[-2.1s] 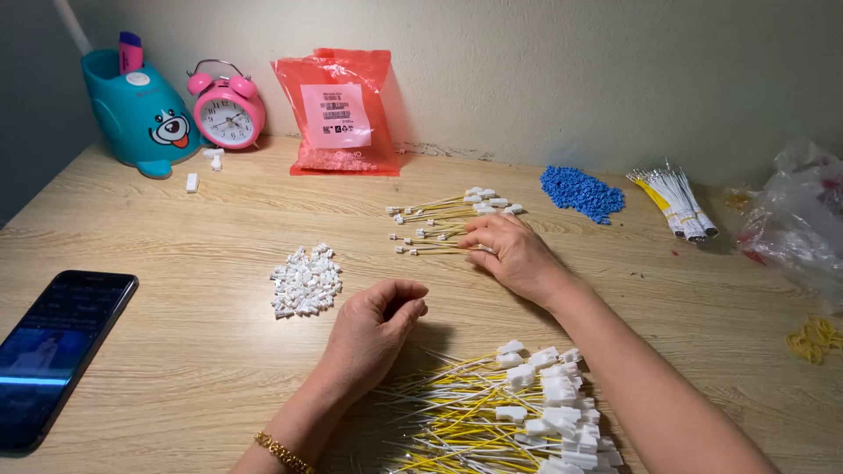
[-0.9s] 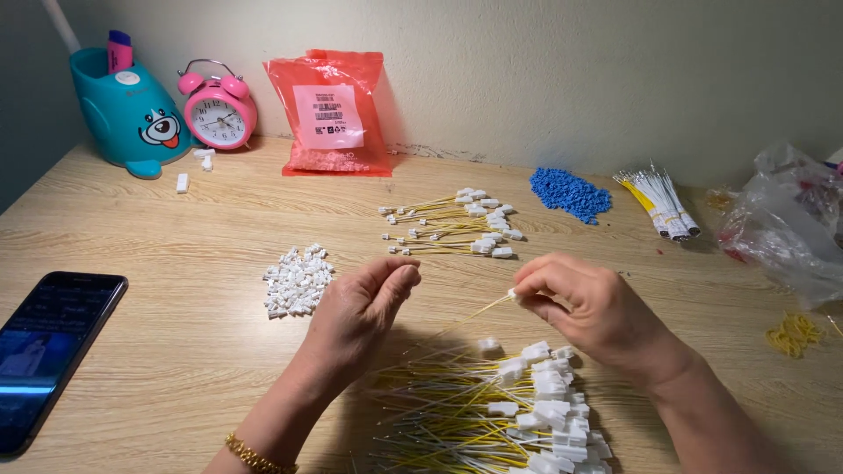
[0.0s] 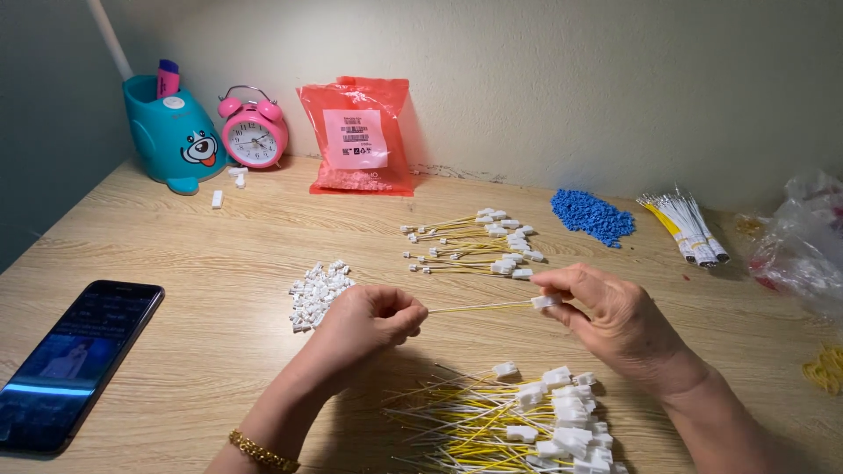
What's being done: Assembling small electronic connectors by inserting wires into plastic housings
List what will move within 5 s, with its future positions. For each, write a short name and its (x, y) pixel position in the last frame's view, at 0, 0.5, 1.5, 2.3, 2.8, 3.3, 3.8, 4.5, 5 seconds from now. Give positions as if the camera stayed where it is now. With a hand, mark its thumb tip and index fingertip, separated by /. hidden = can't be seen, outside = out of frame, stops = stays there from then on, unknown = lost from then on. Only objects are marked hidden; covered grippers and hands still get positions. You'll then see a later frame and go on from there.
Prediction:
yellow-white wire pair with white plug: (483, 307) (489, 320) (484, 310) (490, 307) (489, 314) (492, 308) (496, 305) (495, 310) (501, 306)
small white connector housing: hidden hidden hidden hidden hidden hidden hidden (362, 303) (390, 284)
left hand: (424, 312)/(419, 330) (437, 313)/(436, 314) (431, 309)/(435, 308) (421, 300)/(429, 298) (436, 311)/(437, 316) (396, 273)/(389, 262) (345, 297)/(357, 298) (351, 290)/(346, 295) (389, 296)/(392, 303)
right hand: (542, 310)/(536, 283) (439, 313)/(440, 320) (446, 308)/(448, 312) (451, 304)/(453, 315) (448, 313)/(456, 326) (461, 307)/(463, 320) (464, 309)/(459, 312) (457, 314)/(461, 324) (457, 309)/(463, 321)

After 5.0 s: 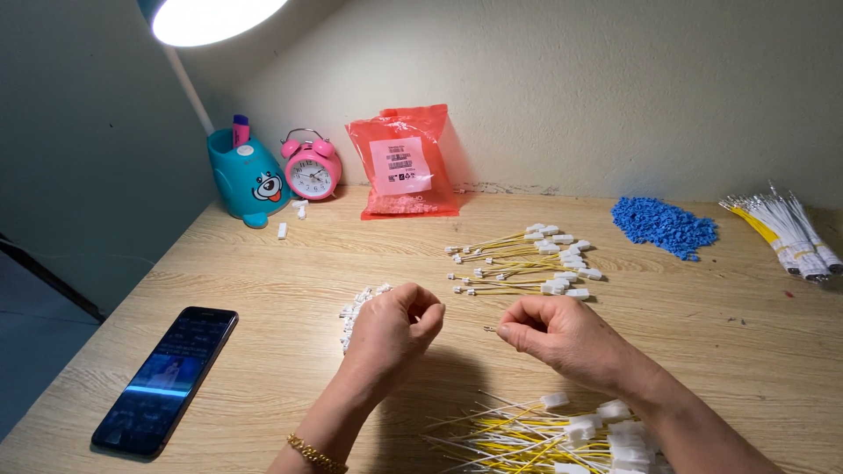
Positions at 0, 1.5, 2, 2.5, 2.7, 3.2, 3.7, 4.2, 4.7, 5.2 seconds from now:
yellow-white wire pair with white plug: (540, 332) (533, 339) (533, 339) (533, 338) (532, 335) (534, 301) stops
yellow-white wire pair with white plug: hidden hidden hidden hidden (502, 403) (502, 403) (510, 368) (497, 358) (515, 331) (523, 345)
small white connector housing: (433, 305) (475, 329) (480, 330) (484, 330) (483, 328) (485, 302) stops
left hand: (432, 317)/(436, 324) (468, 322)/(474, 331) (473, 325)/(479, 334) (479, 328)/(485, 342) (476, 323)/(479, 341) (460, 311)/(462, 304) (493, 332)/(496, 321) (527, 361)/(522, 352) (460, 335)/(460, 353) (473, 338)/(465, 356)
right hand: (501, 332)/(508, 343) (493, 335)/(502, 348) (495, 335)/(500, 346) (490, 334)/(496, 353) (488, 331)/(490, 348) (517, 345)/(508, 337) (562, 367)/(560, 354) (539, 348)/(546, 355) (587, 334)/(590, 330) (479, 343)/(478, 349)

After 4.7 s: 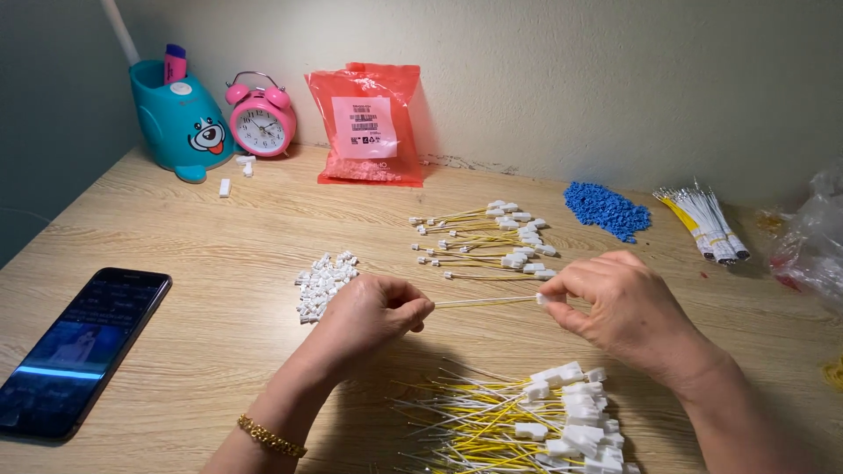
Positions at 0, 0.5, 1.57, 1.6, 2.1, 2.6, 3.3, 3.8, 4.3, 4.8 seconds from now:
yellow-white wire pair with white plug: (485, 302) (490, 316) (491, 310) (491, 310) (497, 310) (491, 307) (499, 303) (504, 301) (503, 312) (503, 310)
small white connector housing: hidden hidden hidden hidden hidden hidden hidden (431, 293) (444, 308) (444, 309)
left hand: (426, 306)/(425, 325) (438, 310)/(429, 328) (436, 305)/(435, 320) (437, 304)/(436, 320) (441, 305)/(444, 309) (439, 302)/(437, 315) (347, 260)/(344, 260) (432, 295)/(423, 294) (450, 320)/(441, 305) (449, 320)/(442, 304)
right hand: (548, 306)/(551, 303) (443, 314)/(441, 320) (451, 306)/(450, 312) (451, 305)/(452, 314) (458, 306)/(461, 316) (457, 305)/(456, 316) (462, 303)/(468, 315) (463, 301)/(471, 312) (458, 312)/(464, 321) (459, 309)/(467, 321)

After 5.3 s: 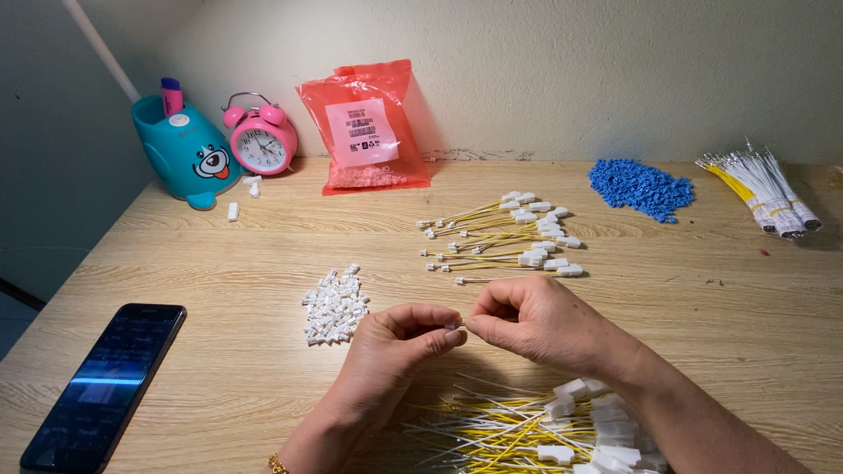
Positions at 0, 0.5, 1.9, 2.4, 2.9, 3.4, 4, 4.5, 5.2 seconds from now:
yellow-white wire pair with white plug: (512, 325) (511, 326) (535, 284) stops
yellow-white wire pair with white plug: hidden hidden (503, 404) (496, 372) (502, 322) (494, 323) (504, 313) stops
small white connector housing: (454, 327) (463, 326) (478, 282) stops
left hand: (462, 338)/(456, 320) (463, 339)/(460, 322) (454, 321)/(458, 302) (502, 352)/(491, 319) (462, 332)/(468, 339) (446, 331)/(454, 345) (453, 318)/(453, 310) (445, 320)/(449, 330) (451, 314)/(457, 317)
right hand: (469, 324)/(479, 337) (468, 325)/(475, 339) (553, 412)/(546, 394) (558, 357)/(549, 351) (569, 325)/(563, 322) (490, 321)/(480, 304) (472, 312)/(478, 322) (465, 320)/(466, 323) (469, 311)/(471, 318)

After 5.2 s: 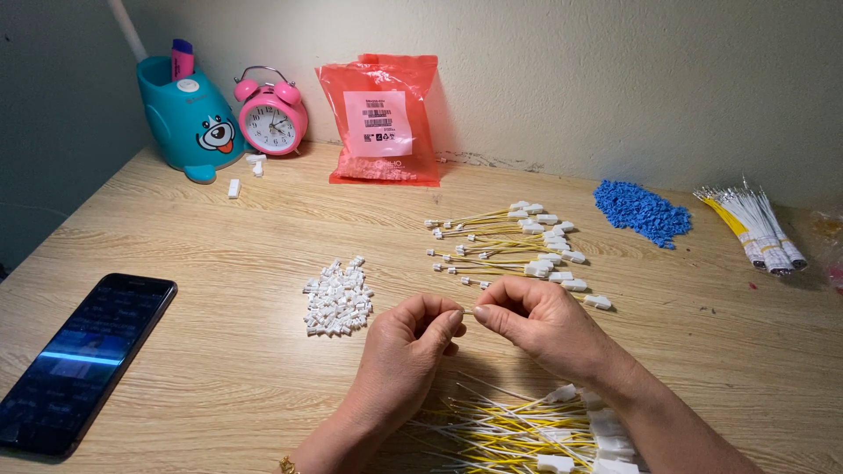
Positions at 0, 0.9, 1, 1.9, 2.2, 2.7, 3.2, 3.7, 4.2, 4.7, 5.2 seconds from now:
small white connector housing: hidden hidden hidden hidden hidden (447, 284) (461, 316) stops
left hand: (458, 315)/(463, 319) (457, 308)/(458, 324) (447, 301)/(454, 311) (358, 245)/(350, 245) (358, 259)/(342, 264) (451, 294)/(449, 281) (460, 317)/(455, 305) (457, 316)/(461, 308) (457, 317)/(460, 306) (460, 319)/(462, 310) (460, 317)/(455, 299)
right hand: (476, 313)/(478, 320) (473, 314)/(478, 328) (476, 314)/(482, 327) (490, 310)/(497, 325) (488, 310)/(495, 325) (488, 313)/(496, 325) (486, 318)/(497, 333) (485, 316)/(498, 332) stops

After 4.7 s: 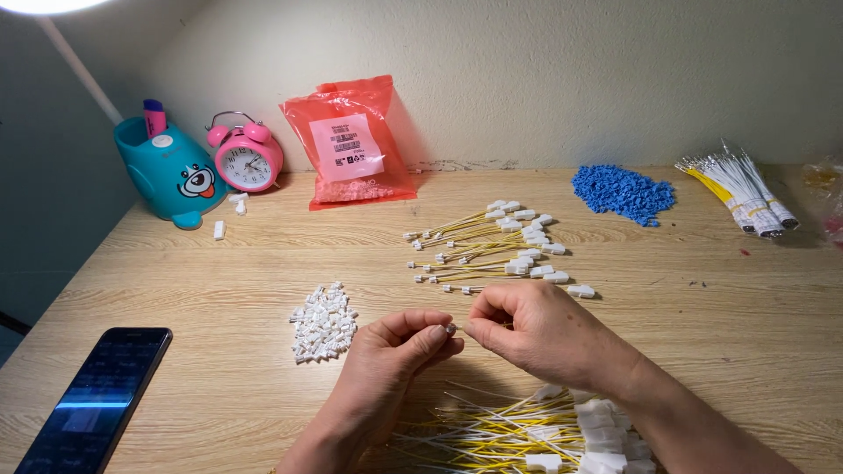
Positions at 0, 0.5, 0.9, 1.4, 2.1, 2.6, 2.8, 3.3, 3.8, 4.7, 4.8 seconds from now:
yellow-white wire pair with white plug: (507, 328) (506, 327) (508, 327) (512, 330) (509, 327) (492, 271) (493, 282) stops
yellow-white wire pair with white plug: hidden hidden hidden hidden hidden hidden hidden (526, 421) (530, 418) (517, 411) (517, 391)
small white connector housing: (450, 328) (450, 326) (449, 326) (452, 328) (456, 329) (433, 267) (433, 278) (433, 278) hidden hidden hidden
left hand: (442, 330)/(445, 321) (441, 328)/(436, 310) (441, 330)/(436, 309) (443, 331)/(439, 310) (448, 332)/(442, 313) (442, 322)/(438, 297) (449, 324)/(450, 303) (460, 337)/(464, 324) (474, 341)/(477, 324) (490, 372)/(489, 346) (501, 364)/(497, 332)
right hand: (471, 325)/(483, 344) (469, 327)/(482, 342) (472, 326)/(482, 341) (477, 328)/(488, 346) (462, 330)/(477, 346) (499, 276)/(488, 275) (534, 384)/(537, 379) (554, 446)/(559, 421) (568, 450)/(575, 420) (582, 433)/(588, 430) (574, 407)/(588, 405)

